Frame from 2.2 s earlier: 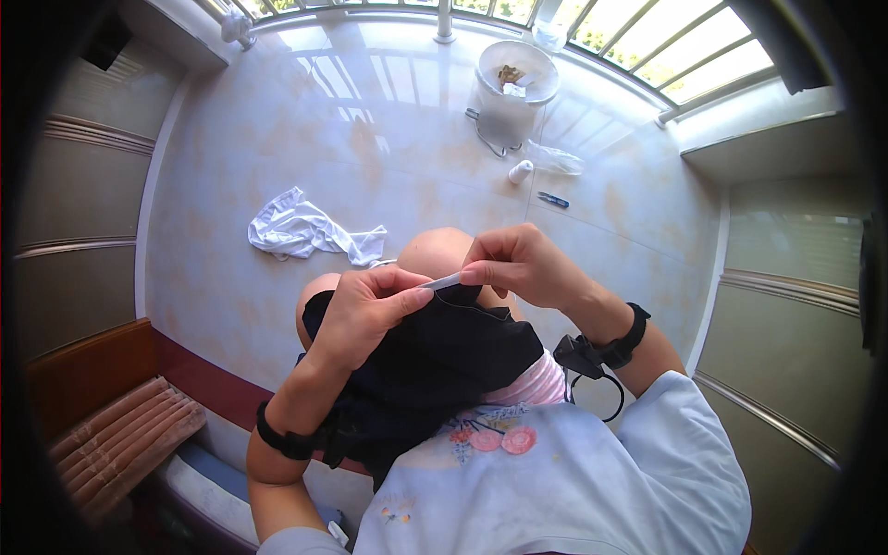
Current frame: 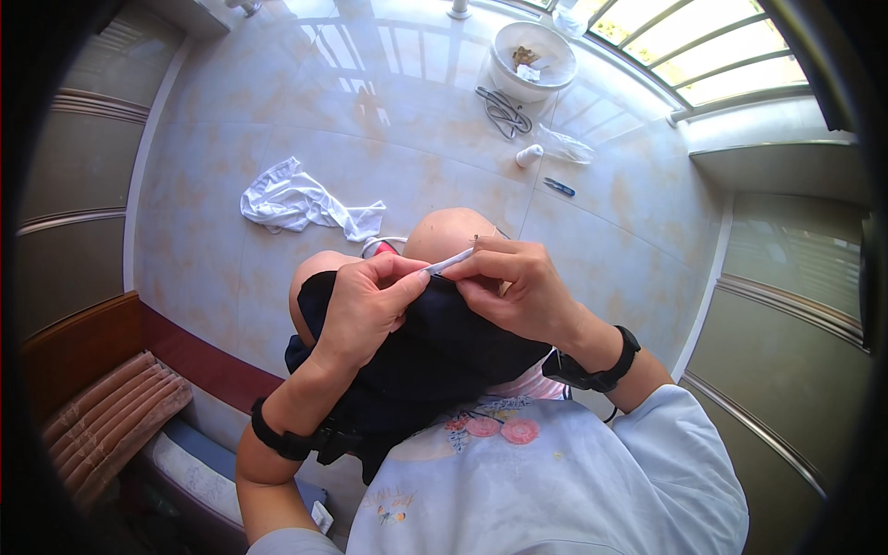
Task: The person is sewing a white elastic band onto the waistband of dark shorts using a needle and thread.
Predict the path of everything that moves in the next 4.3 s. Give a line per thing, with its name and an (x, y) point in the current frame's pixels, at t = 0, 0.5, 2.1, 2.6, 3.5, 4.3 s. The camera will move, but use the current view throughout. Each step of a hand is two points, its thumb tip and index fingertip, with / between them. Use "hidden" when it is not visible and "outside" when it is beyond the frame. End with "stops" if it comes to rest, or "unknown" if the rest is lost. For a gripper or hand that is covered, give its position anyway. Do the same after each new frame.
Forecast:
dark navy shorts: (423, 358) (423, 361) (440, 358) (444, 354) (445, 354) (436, 348)
white elastic band: (444, 264) (434, 267) (447, 286) (456, 281) (459, 270) (438, 233)
needle with white thread: hidden hidden (459, 294) (465, 290) (461, 276) (829, 339)
left hand: (422, 272)/(428, 271) (422, 279)/(417, 272) (442, 294)/(445, 293) (450, 288)/(455, 290) (454, 276)/(457, 280) (416, 248)/(417, 253)
right hand: (470, 282)/(451, 274) (456, 280)/(447, 274) (472, 285)/(458, 285) (479, 277)/(468, 281) (470, 261)/(466, 256) unknown

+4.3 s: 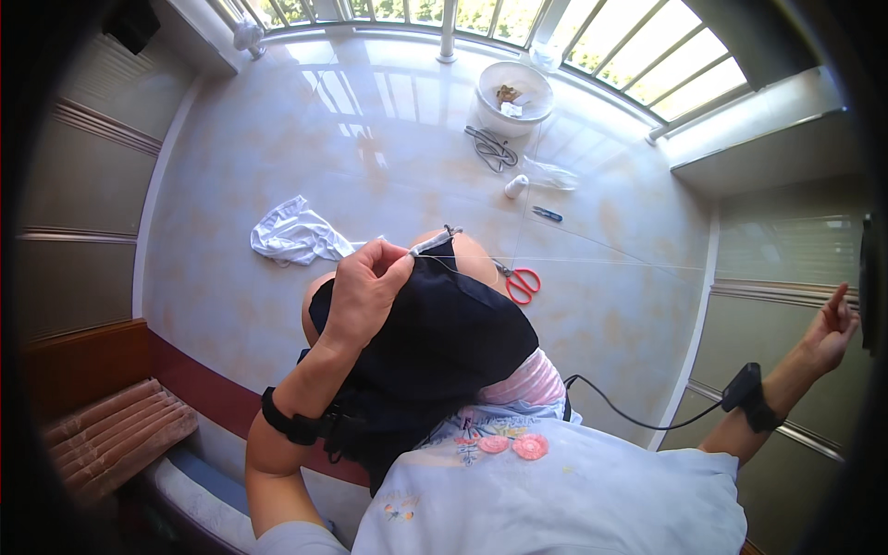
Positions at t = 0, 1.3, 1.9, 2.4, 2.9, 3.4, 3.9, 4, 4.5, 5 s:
dark navy shorts: (430, 344) (438, 360) (446, 345) (445, 357) (429, 366) (430, 361) (419, 399) (426, 424) (403, 464) (370, 395)
white elastic band: (427, 244) (455, 289) (447, 325) (480, 306) (450, 319) (448, 336) (537, 357) (557, 411) (459, 408) (386, 353)
needle with white thread: (819, 302) hidden (518, 289) (500, 258) (496, 288) (506, 307) (615, 400) (592, 386) (499, 330) (442, 295)
left hand: (410, 257)/(411, 263) (431, 297)/(433, 279) (420, 337)/(430, 332) (451, 305)/(455, 296) (452, 326)/(448, 301) (425, 320)/(434, 303) (412, 416)/(432, 367) (420, 456)/(455, 393) (360, 443)/(327, 447) (303, 375)/(307, 366)
right hand: (854, 315)/(848, 319) (466, 300)/(459, 276) (499, 315)/(487, 308) (495, 359)/(504, 270) (490, 320)/(481, 312) (508, 339)/(493, 337) (583, 365)/(604, 349) (600, 411)/(629, 398) (623, 349)/(645, 356) (476, 325)/(467, 321)

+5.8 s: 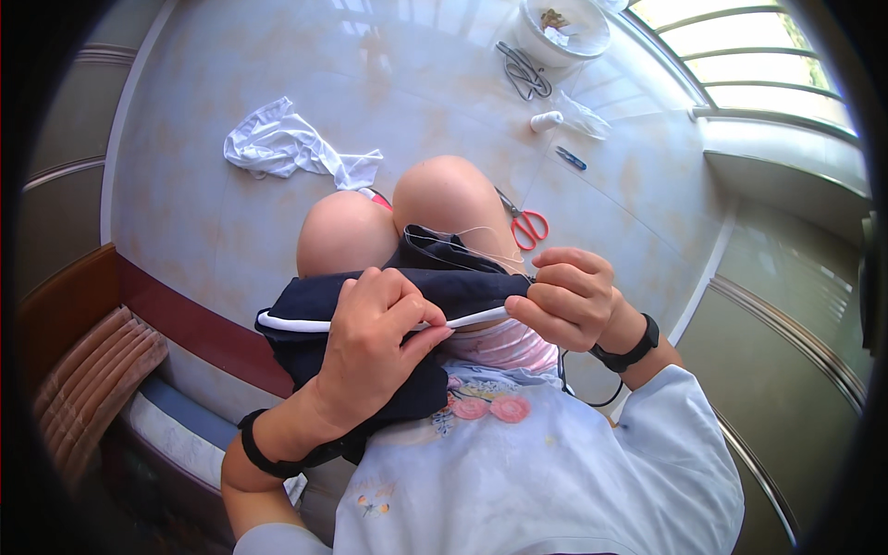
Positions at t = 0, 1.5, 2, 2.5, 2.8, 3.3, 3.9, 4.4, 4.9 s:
dark navy shorts: (430, 298) (438, 303) (427, 305) (418, 315) (420, 314) (436, 316) (432, 321) stops
white elastic band: (458, 322) (446, 337) (449, 347) (461, 361) (456, 357) (457, 381) (466, 377) (481, 387) (482, 402)
needle with white thread: (499, 257) (493, 265) (506, 286) (515, 289) (519, 294) (526, 301) (531, 304) (538, 309) (536, 312)
left hand: (440, 330)/(432, 323) (430, 346)/(407, 308) (437, 345)/(421, 327) (447, 367)/(428, 362) (442, 349)/(433, 347) (431, 372)/(425, 370) (445, 374)/(441, 368) (463, 392)/(458, 380) (468, 405)/(459, 400)
right hand: (520, 302)/(513, 299) (529, 314)/(523, 306) (535, 342)/(528, 345) (545, 343)/(539, 348) unknown

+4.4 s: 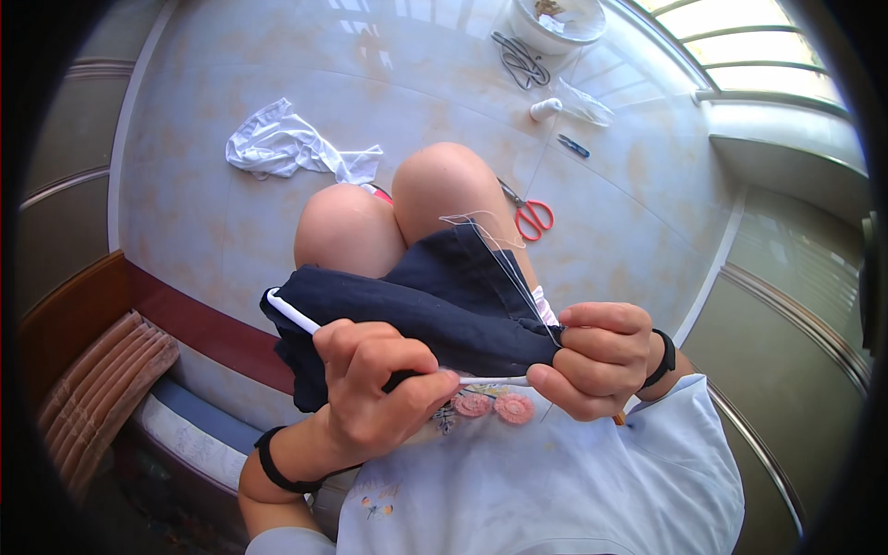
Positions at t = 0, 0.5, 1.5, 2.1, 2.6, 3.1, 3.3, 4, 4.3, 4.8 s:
dark navy shorts: (423, 312) (421, 316) (432, 306) (443, 298) (445, 312) (424, 327) (446, 319) (413, 388) (416, 351) (422, 346)
white elastic band: (472, 380) (473, 396) (461, 376) (463, 338) (463, 363) (455, 374) (454, 356) (430, 341) (436, 403) (450, 407)
needle with white thread: (530, 298) (528, 302) (527, 299) (517, 277) (483, 252) (528, 320) (499, 260) (491, 256) (517, 334) (522, 334)
left hand: (455, 385)/(447, 373) (460, 398)/(447, 393) (450, 379)/(428, 376) (440, 354)/(436, 336) (437, 348)/(435, 346) (411, 370)/(415, 363) (423, 357)/(413, 330) (437, 350)/(426, 318) (404, 399)/(403, 428) (417, 396)/(434, 404)
right hand: (540, 378)/(537, 369) (542, 377)/(538, 376) (533, 379)/(532, 368) (504, 347)/(529, 330) (512, 385)/(523, 376) (519, 384)/(516, 383) (502, 348)/(514, 333) (489, 338)/(488, 332) (524, 389)/(507, 399) (506, 402)/(504, 403)

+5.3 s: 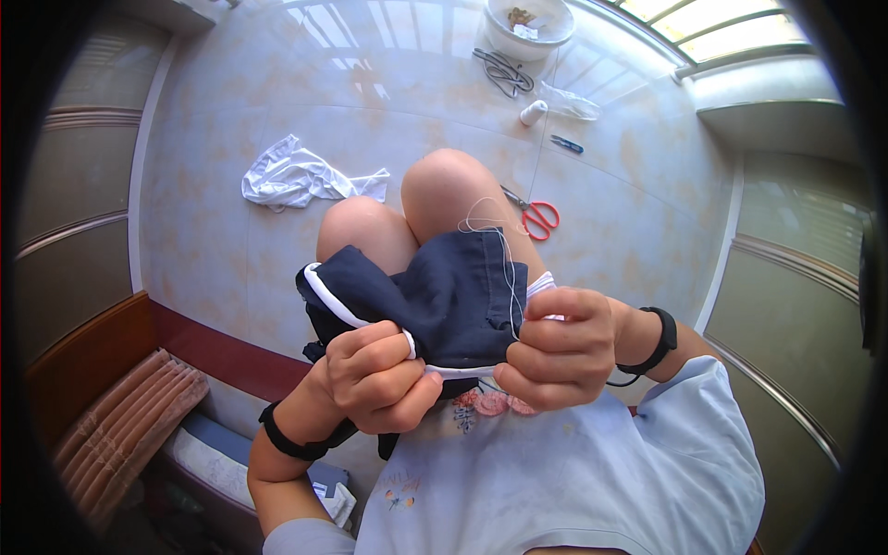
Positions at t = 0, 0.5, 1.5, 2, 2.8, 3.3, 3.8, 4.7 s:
dark navy shorts: (430, 305) (441, 290) (478, 282) (483, 280) (475, 281) (410, 280) (426, 279) (422, 293)
white elastic band: (455, 372) (441, 343) (454, 350) (452, 360) (499, 369) (494, 369) (493, 372) (387, 311)
needle with white thread: (513, 284) (515, 283) (538, 267) (538, 279) (536, 281) (509, 238) (503, 239) (501, 241)
left hand: (431, 371)/(440, 376) (480, 393)/(455, 354) (481, 366)/(479, 334) (490, 391)/(481, 370) (486, 365)/(470, 340) (476, 358)/(474, 331) (475, 367)/(465, 366) (470, 369)/(452, 357)
right hand: (511, 381)/(508, 360) (523, 346)/(504, 351) (541, 327)/(556, 337) (548, 342)/(533, 351) (546, 346)/(534, 364) (543, 356)/(518, 374) (544, 357)/(515, 377) (540, 365)/(514, 377)

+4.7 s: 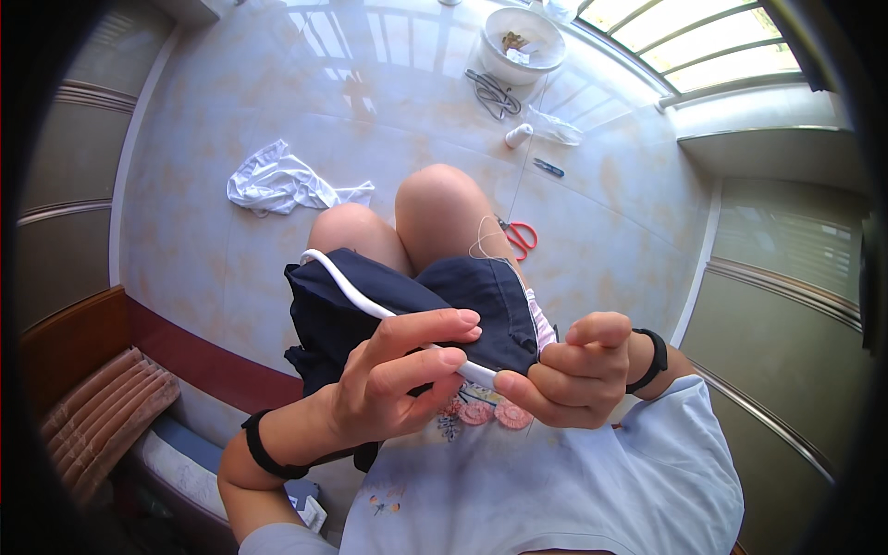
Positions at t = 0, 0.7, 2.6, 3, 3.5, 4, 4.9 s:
dark navy shorts: (416, 294) (421, 295) (411, 349) (416, 335) (401, 333) stops
white elastic band: (382, 311) (379, 313) (457, 261) (447, 238) (415, 239) (420, 239) (422, 236)
needle with white thread: (491, 250) (493, 248) (491, 279) (483, 268) (442, 247) (434, 245) (430, 244)
left hand: (459, 370)/(448, 352) (456, 363)/(470, 352) (445, 264)/(454, 265) (426, 246)/(429, 251) (403, 239)/(416, 243) (404, 243)/(413, 243) unknown
right hand: (525, 368)/(501, 378) (527, 365)/(506, 375) (469, 250)/(460, 247) (516, 241)/(489, 208) (444, 234)/(437, 231) (452, 250)/(439, 246) (447, 252)/(435, 247)

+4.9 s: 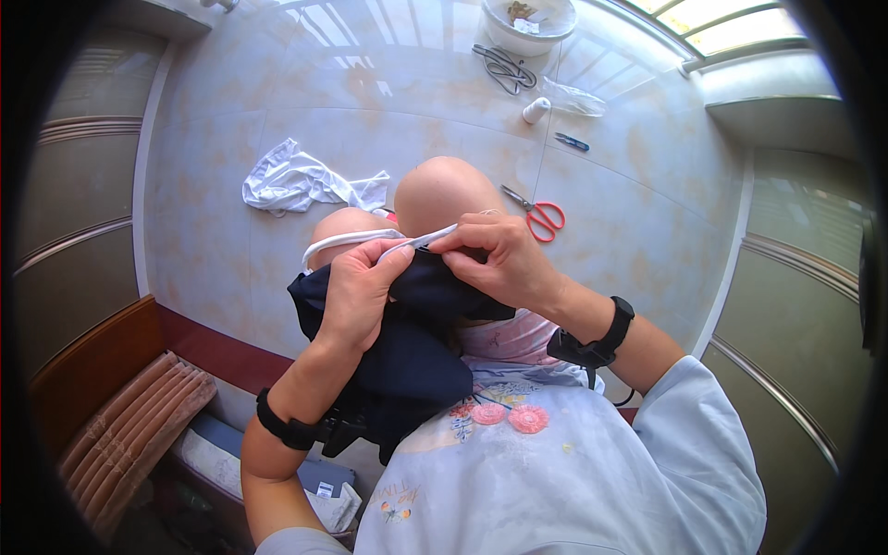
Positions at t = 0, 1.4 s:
dark navy shorts: (409, 347) (426, 302)
white elastic band: (423, 240) (457, 339)
needle with white thread: (433, 248) (482, 302)
right hand: (452, 256)/(438, 251) (480, 321)/(475, 306)

